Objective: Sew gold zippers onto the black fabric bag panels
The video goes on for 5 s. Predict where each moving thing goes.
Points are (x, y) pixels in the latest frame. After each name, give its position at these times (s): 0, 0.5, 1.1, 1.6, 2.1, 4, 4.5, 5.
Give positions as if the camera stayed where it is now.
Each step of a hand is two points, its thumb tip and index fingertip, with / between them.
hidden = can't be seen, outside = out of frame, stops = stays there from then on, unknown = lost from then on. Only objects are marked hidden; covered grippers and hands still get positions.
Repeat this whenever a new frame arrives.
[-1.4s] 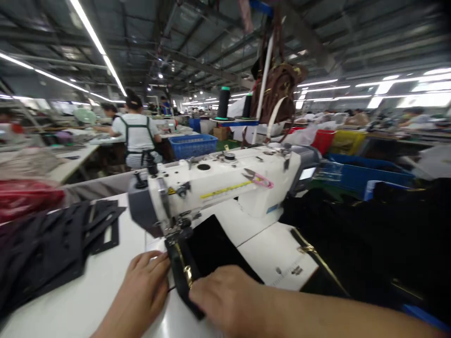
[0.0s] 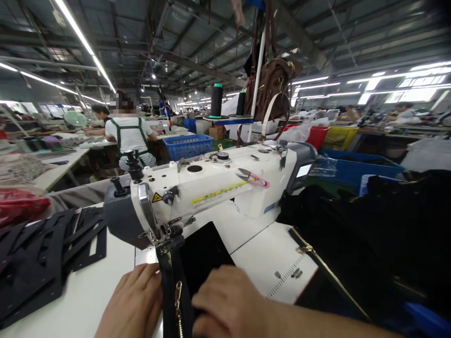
black fabric panel with framed gold zipper: (197, 272) (206, 279) (206, 284) (196, 277) (203, 271) (204, 287) (203, 266) (201, 255)
right hand: (189, 310)/(197, 302) (201, 224)/(203, 224) (198, 236)/(203, 237) (182, 261)/(176, 259) (178, 275)/(166, 266) outside (178, 306)/(170, 280) (175, 285)/(168, 263)

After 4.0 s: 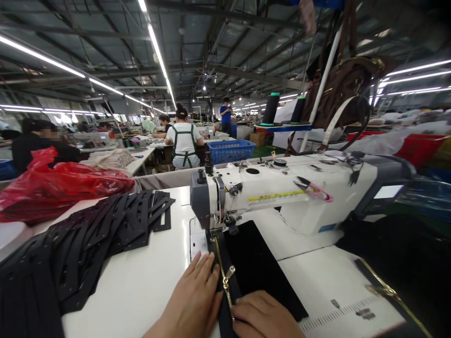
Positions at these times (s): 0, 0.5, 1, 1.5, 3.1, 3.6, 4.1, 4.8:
black fabric panel with framed gold zipper: (250, 272) (248, 256) (247, 246) (245, 241) (238, 237) (242, 240) (244, 234) (242, 227)
left hand: (217, 288)/(224, 268) (218, 283)/(222, 265) (212, 266)/(220, 253) (211, 253)/(216, 249) unknown
right hand: (236, 315)/(226, 315) (227, 279)/(219, 256) (224, 262)/(217, 243) (222, 248)/(213, 241) (219, 280)/(217, 268) (225, 271)/(216, 253) (225, 258)/(214, 244) (222, 239)/(210, 236)

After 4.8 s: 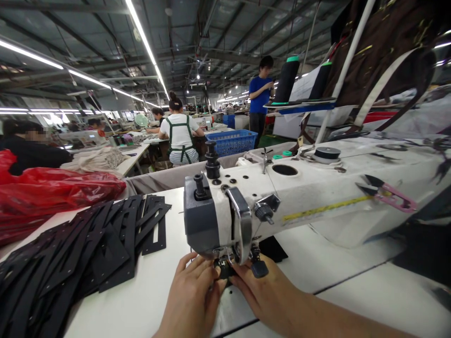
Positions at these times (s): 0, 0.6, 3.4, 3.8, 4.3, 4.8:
black fabric panel with framed gold zipper: (264, 250) (265, 249) (287, 308) (287, 323) (281, 328) (274, 320)
left hand: (220, 277)/(226, 280) (217, 275)/(222, 279) (220, 306)/(228, 294) (217, 292)/(228, 285) (216, 293)/(225, 280) (222, 292)/(227, 281)
right hand: (238, 273)/(219, 267) (237, 268)/(223, 265) (262, 228)/(263, 223) (240, 287)/(228, 274) (241, 279)/(233, 281) (241, 276)/(233, 283)

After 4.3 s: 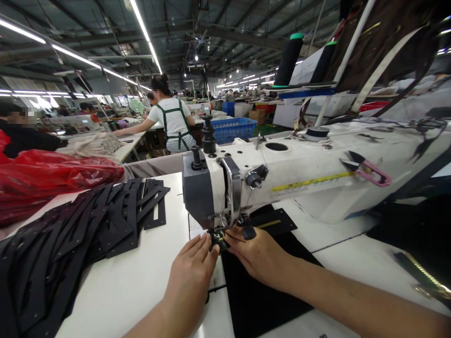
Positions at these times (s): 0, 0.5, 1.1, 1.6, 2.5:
black fabric panel with framed gold zipper: (264, 282) (258, 275) (261, 270) (262, 268) (263, 263)
left hand: (211, 257)/(219, 249) (216, 256)/(220, 249) (213, 251)/(219, 246) (210, 245)/(217, 245) (207, 245)/(216, 244)
right hand: (232, 246)/(225, 248) (232, 244)/(225, 250) (231, 240)/(217, 243) (229, 237)/(222, 243) (230, 239)/(223, 231)

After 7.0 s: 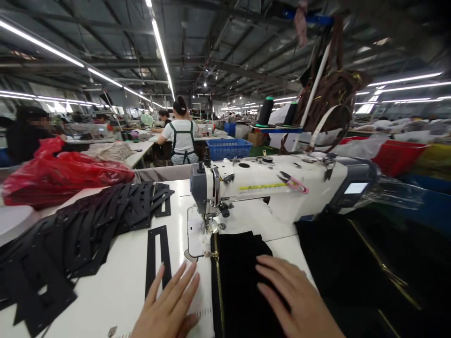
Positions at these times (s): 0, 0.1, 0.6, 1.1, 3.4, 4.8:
black fabric panel with gold zipper: (243, 282) (246, 282) (247, 274) (237, 262) (243, 274) (243, 267)
left hand: (196, 300)/(207, 272) (206, 278)/(220, 261) (227, 268)/(224, 278) (226, 284)/(224, 287) (213, 325)/(214, 266) (233, 306)/(218, 238)
right hand: (263, 286)/(256, 269) (279, 260)/(280, 251) (376, 253)/(372, 253) (375, 266)/(366, 252) (207, 236)/(207, 238) (252, 247)/(243, 232)

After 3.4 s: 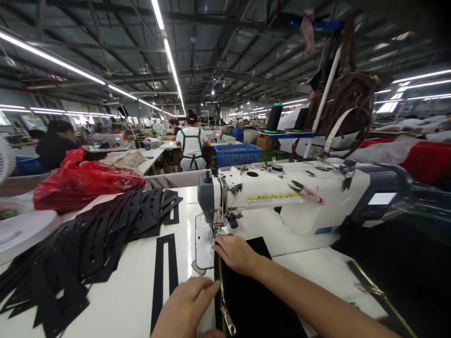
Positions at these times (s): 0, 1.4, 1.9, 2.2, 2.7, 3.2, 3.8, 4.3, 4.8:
black fabric panel with gold zipper: (254, 291) (254, 283) (252, 276) (253, 281) (250, 282) (250, 276) (251, 264) (251, 261) (254, 268)
black slotted zipper frame strip: (166, 277) (166, 277) (166, 277) (168, 280) (174, 288) (223, 283) (218, 266) (219, 264) (221, 272)
left hand: outside/(223, 280) (243, 327)/(227, 249) unknown
right hand: (216, 247)/(216, 249) (263, 260)/(253, 243) (234, 283)/(222, 256) (231, 275)/(221, 252) (226, 279)/(217, 254) (232, 278)/(215, 253) (225, 276)/(216, 249) (226, 272)/(217, 248) (233, 274)/(218, 250)

